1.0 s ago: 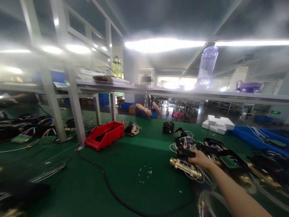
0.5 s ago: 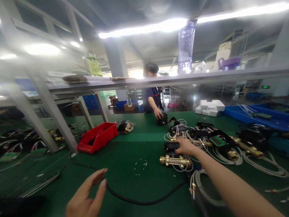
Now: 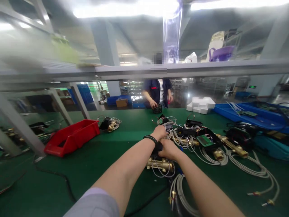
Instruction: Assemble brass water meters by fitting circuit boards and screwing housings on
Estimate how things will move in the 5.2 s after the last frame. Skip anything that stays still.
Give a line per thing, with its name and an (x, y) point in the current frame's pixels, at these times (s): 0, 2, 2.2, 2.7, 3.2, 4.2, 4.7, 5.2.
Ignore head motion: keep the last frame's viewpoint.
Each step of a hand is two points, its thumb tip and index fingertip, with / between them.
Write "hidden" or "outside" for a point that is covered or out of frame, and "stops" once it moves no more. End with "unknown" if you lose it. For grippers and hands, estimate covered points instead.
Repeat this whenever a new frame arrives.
brass water meter with black housing: (160, 158) hidden hidden hidden hidden hidden outside outside

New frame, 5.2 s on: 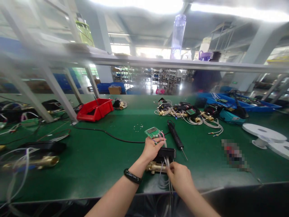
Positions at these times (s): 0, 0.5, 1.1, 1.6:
brass water meter with black housing: (163, 160) (165, 165) (168, 173) (170, 168)
green circuit board with display: (153, 133) (159, 137) (162, 150) (174, 140)
left hand: (165, 140)/(166, 140) (168, 155)/(171, 155) (166, 167)/(169, 170) (168, 163)/(170, 169)
right hand: (169, 166)/(169, 171) (174, 170)/(177, 178) (171, 152)/(173, 162) (180, 142)/(179, 150)

